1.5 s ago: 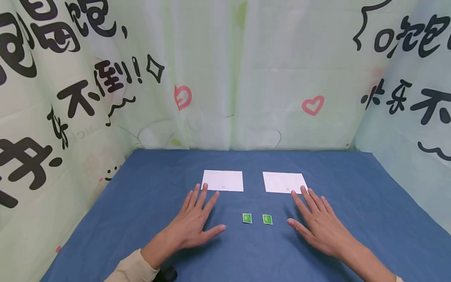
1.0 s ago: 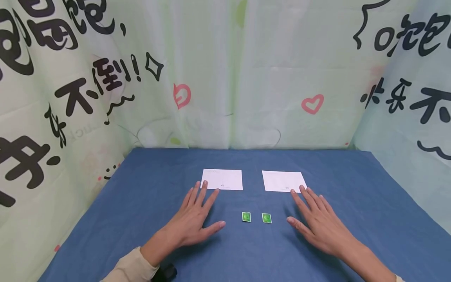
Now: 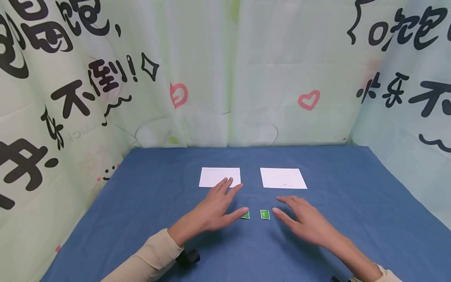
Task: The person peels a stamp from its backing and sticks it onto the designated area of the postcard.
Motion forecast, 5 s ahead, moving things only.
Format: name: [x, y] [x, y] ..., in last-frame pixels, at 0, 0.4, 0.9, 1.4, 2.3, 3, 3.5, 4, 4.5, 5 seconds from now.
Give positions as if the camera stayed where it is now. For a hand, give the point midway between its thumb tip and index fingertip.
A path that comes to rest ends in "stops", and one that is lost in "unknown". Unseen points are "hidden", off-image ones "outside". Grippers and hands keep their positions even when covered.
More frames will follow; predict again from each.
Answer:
left hand: [250, 196] [258, 192] [265, 187] [273, 183] [274, 179] [273, 182] [273, 182] [275, 181] [274, 187] [264, 196]
right hand: [279, 203] [274, 209] stops

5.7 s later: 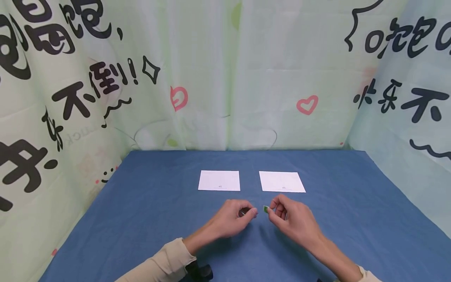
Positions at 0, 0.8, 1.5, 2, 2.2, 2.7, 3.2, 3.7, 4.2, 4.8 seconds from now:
green stamp with white border: [266, 209] [263, 210] [261, 208] [260, 211] [259, 213] [259, 217] [259, 219] [257, 219] [252, 217] [256, 221]
small white backing paper: hidden hidden hidden hidden hidden hidden hidden [268, 216] [274, 240] [274, 240]
left hand: [263, 211] [268, 211] [264, 210] [262, 212] [262, 214] [263, 217] [263, 218] [258, 218] [252, 217] [257, 220]
right hand: [276, 210] [273, 214] [267, 217] [269, 215] [267, 216] [266, 219] [268, 220] [278, 218] [284, 218] [270, 228]

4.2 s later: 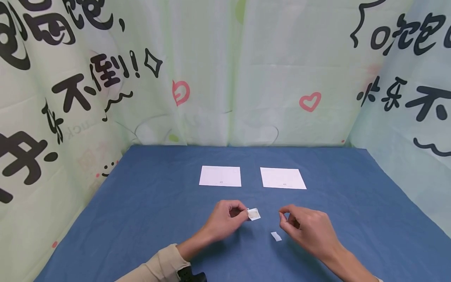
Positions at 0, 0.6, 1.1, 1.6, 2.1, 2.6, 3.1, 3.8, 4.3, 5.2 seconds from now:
green stamp with white border: [254, 214] [258, 217] [259, 222] [262, 223] [269, 219] [278, 211] [286, 204] [298, 190] [301, 186] [303, 181]
left hand: [253, 213] [259, 217] [261, 221] [264, 223] [267, 221] [271, 212] [272, 200] [269, 188] [270, 187] [270, 179]
right hand: [285, 215] [272, 224] [268, 230] [271, 228] [278, 221] [286, 212] [293, 204] [305, 190] [307, 185] [309, 180]

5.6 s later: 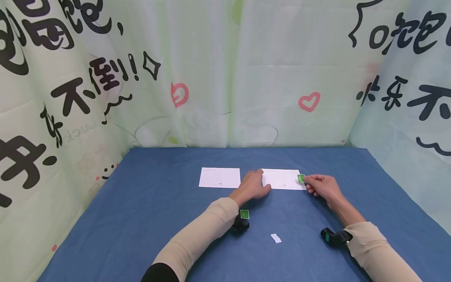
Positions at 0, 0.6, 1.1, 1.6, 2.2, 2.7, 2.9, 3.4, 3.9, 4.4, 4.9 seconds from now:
green stamp with white border: [302, 179] [299, 173] [296, 172] [295, 172] [296, 173] [296, 173] [295, 173] [296, 174] [296, 173] [296, 174] hidden
right hand: [308, 178] [307, 173] [303, 172] [302, 173] [302, 175] [302, 176] [303, 176] [303, 176] [303, 174] [297, 177] [293, 177]

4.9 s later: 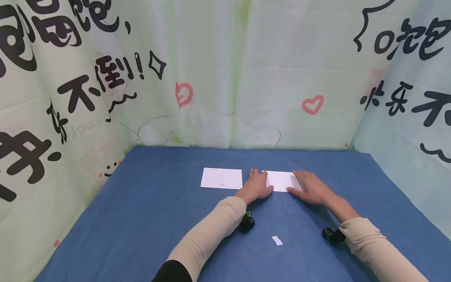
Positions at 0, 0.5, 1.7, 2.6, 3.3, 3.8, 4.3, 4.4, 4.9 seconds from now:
left hand: [274, 179] [274, 179] [274, 179] [274, 180] [274, 179] [274, 178] [265, 186] [264, 188] [252, 194]
right hand: [295, 180] [294, 182] [293, 182] [295, 181] [296, 182] [298, 184] [297, 194] [295, 195] [287, 202]

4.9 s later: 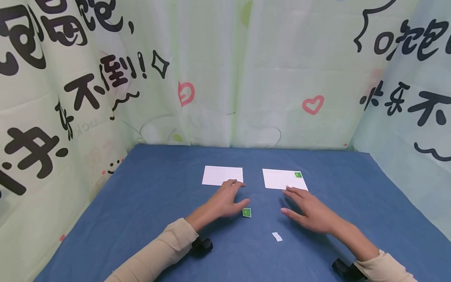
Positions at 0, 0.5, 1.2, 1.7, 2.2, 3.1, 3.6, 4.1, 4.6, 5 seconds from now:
left hand: [253, 192] [234, 192] [220, 186] [219, 181] [218, 181] [221, 184] [230, 189] [230, 190] [220, 185] [220, 186]
right hand: [287, 200] [272, 203] [256, 204] [253, 209] [253, 212] [252, 212] [252, 212] [252, 212] stops

